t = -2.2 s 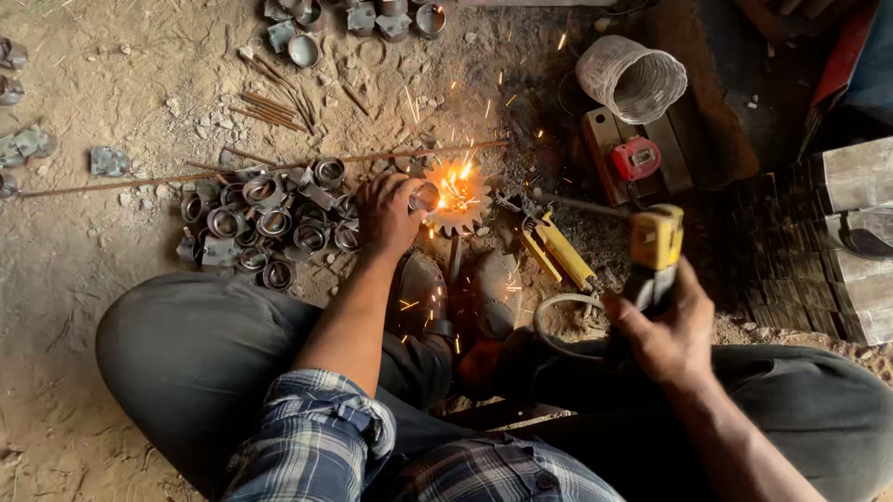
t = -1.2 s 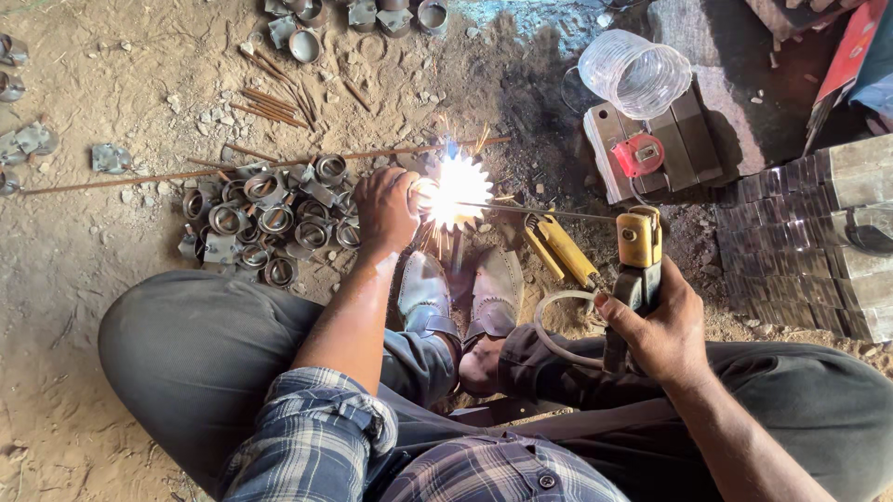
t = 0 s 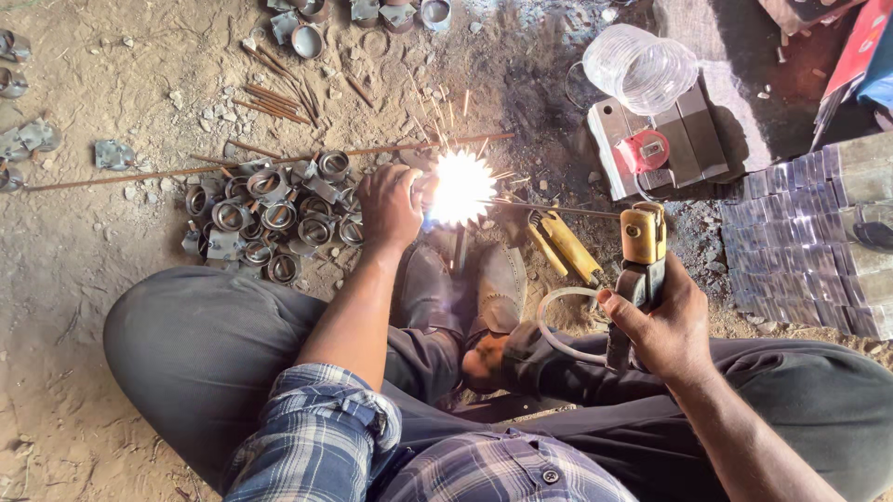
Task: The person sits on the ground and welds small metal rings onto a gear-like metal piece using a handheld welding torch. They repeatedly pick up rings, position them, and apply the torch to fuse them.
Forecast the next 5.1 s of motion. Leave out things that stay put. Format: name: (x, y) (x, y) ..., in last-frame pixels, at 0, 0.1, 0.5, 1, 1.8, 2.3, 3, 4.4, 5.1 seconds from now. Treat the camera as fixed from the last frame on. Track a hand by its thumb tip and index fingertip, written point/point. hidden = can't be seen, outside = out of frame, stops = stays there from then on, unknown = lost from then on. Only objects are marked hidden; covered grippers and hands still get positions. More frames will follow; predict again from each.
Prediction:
yellow and black welding electrode holder: (639, 262) (639, 263) (666, 254) (643, 260) (676, 254) (680, 244) (670, 216) (661, 215) (659, 220)
left hand: (418, 192)/(416, 173) (413, 192)/(416, 172) (419, 195)/(417, 173) (420, 199)/(417, 176) (422, 198)/(420, 177) (425, 202)/(423, 193) (416, 211)/(422, 194) (435, 217)/(429, 207) (428, 211)/(423, 177)
right hand: (605, 296)/(633, 281) (602, 298)/(632, 281) (625, 284)/(653, 259) (606, 294)/(633, 273) (630, 281)/(659, 260) (635, 271)/(661, 253) (628, 244)/(656, 214) (620, 241)/(650, 228) (618, 246)/(648, 227)

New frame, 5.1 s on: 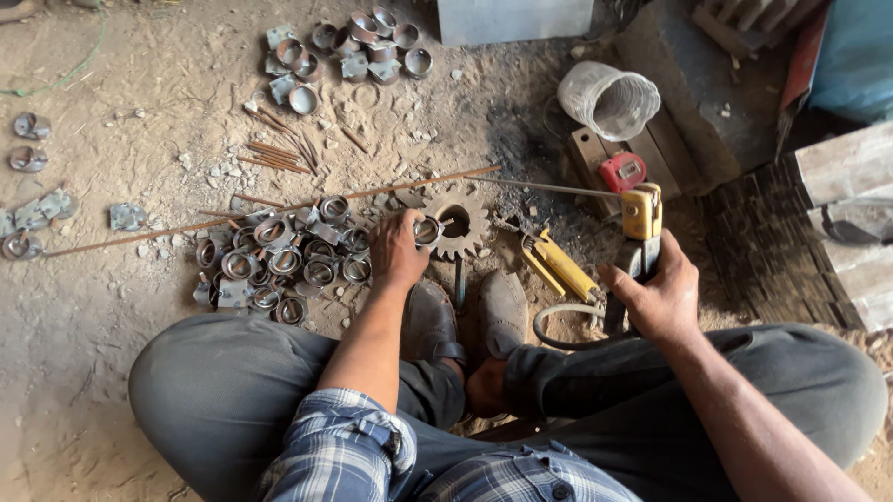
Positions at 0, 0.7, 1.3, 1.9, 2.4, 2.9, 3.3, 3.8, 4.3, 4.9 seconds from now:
yellow and black welding electrode holder: (639, 241) (636, 243) (639, 246) (638, 247) (635, 275) (614, 291) (625, 291) (613, 291) (629, 288) (613, 289)
left hand: (424, 249)/(417, 218) (424, 246)/(412, 218) (432, 244)/(422, 239) (418, 245)/(414, 244) (417, 247)/(413, 240) (415, 238)/(404, 245) (417, 239)/(403, 245) (418, 239)/(405, 247) (417, 239)/(401, 253) (413, 239)/(403, 243)
right hand: (604, 269)/(630, 249) (602, 272)/(627, 251) (601, 275)/(626, 253) (601, 274)/(626, 246) (598, 299)/(616, 289) (582, 314)/(596, 304) (588, 315)/(606, 304) (581, 314)/(595, 304) (591, 311)/(609, 299) (580, 314)/(594, 302)

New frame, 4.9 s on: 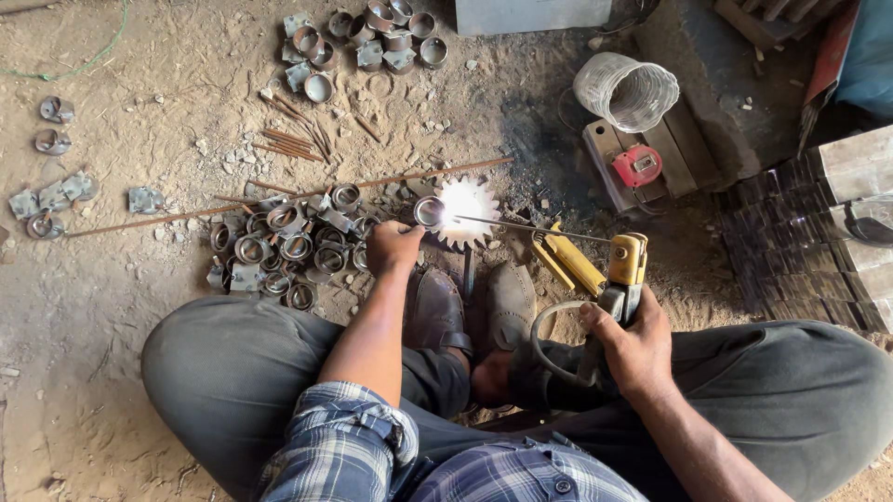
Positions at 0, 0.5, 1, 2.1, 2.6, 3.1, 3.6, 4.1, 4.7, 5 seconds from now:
yellow and black welding electrode holder: (622, 284) (643, 281) (625, 285) (623, 288) (618, 285) (629, 283) (624, 283) stops
left hand: (420, 229)/(410, 232) (410, 226)/(404, 231) (402, 228)/(401, 229) stops
right hand: (587, 309)/(602, 298) (601, 306)/(623, 295) (592, 310)/(607, 296) (587, 311)/(605, 296) (585, 312)/(602, 294) (593, 307)/(611, 295) (589, 308)/(608, 297) stops

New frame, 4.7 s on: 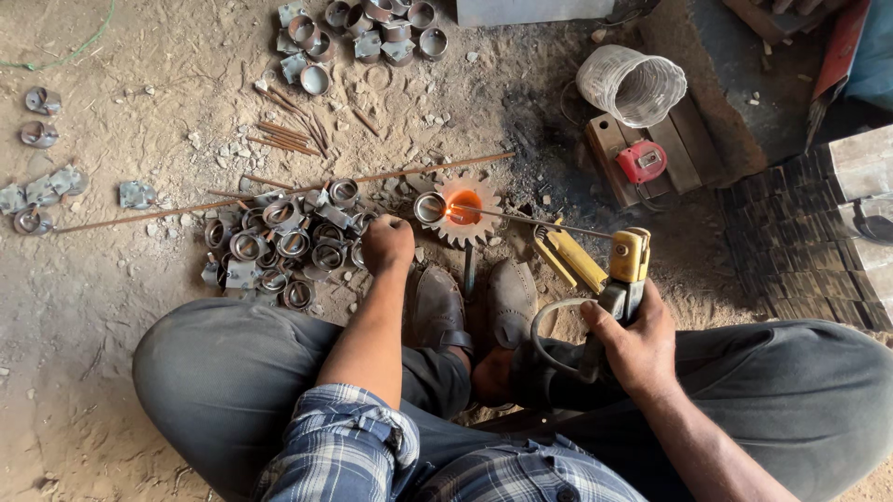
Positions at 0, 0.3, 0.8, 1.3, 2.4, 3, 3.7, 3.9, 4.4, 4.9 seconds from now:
yellow and black welding electrode holder: (624, 282) (618, 282) (644, 275) (644, 275) (651, 271) (654, 270) (655, 273) (659, 277) (673, 279) (688, 282)
left hand: (401, 225)/(402, 225) (397, 225)/(402, 224) (402, 222)/(401, 222) (402, 224)/(403, 223) (400, 221)/(405, 218) (422, 221)/(418, 214) (424, 222)/(431, 224) (415, 223)/(419, 233) (412, 175)/(412, 180) (393, 208)/(384, 213)
right hand: (587, 306)/(606, 288) (587, 308)/(602, 291) (603, 298)/(624, 285) (604, 295)/(624, 288) (609, 292)/(628, 281) (610, 288)/(632, 280) (608, 291)/(631, 283) (612, 294)/(636, 285) (625, 293)/(649, 283) (631, 296)/(654, 284)

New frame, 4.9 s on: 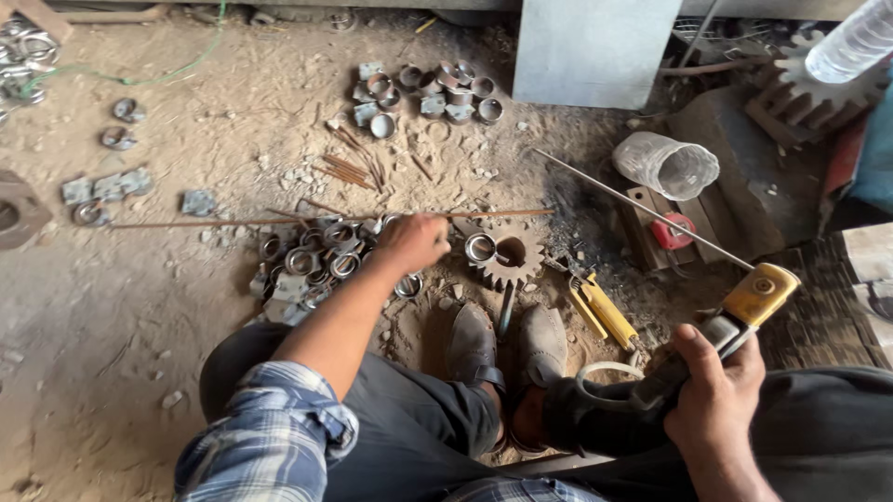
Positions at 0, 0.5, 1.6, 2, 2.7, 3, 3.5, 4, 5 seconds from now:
yellow and black welding electrode holder: (737, 321) (702, 299) (708, 311) (694, 311) (676, 242) (665, 289) (653, 315) (650, 316) (663, 328)
metal ring with bracket and pin: (480, 250) (482, 249) (374, 205) (347, 232) (347, 232) (347, 232) (347, 232) (347, 232) hidden
left hand: (444, 244)/(434, 247) (458, 266)/(470, 258) (369, 196)/(360, 192) (224, 152)/(246, 199) (297, 159)/(318, 172) (305, 162)/(319, 166) (324, 167)/(329, 171) (345, 176)/(342, 173) (365, 192)/(359, 210)
right hand: (684, 330)/(703, 323) (654, 317)/(674, 306) (667, 322)/(682, 320) (656, 317)/(665, 319) (668, 227)/(670, 236) (661, 271)/(661, 285) (650, 292)/(651, 299) (651, 263)/(662, 257) (598, 293)/(578, 223)

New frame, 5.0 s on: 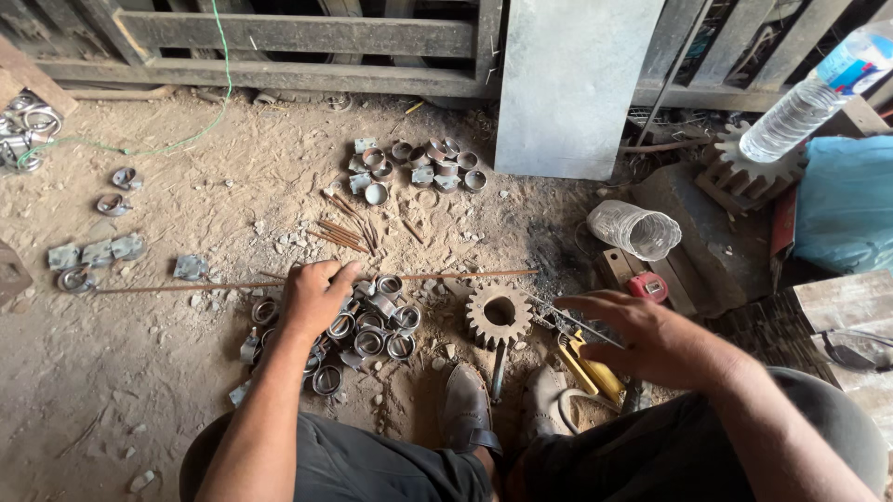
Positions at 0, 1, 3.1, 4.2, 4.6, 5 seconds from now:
metal ring with bracket: (375, 194) (375, 194) (368, 194) (451, 320) stops
left hand: (354, 264)/(346, 281) (361, 270)/(362, 259) (382, 203)/(353, 189) (464, 323)/(441, 307) (457, 333)/(451, 303) (455, 340)/(448, 299)
right hand: (577, 353)/(554, 292) (590, 408)/(564, 321) unknown

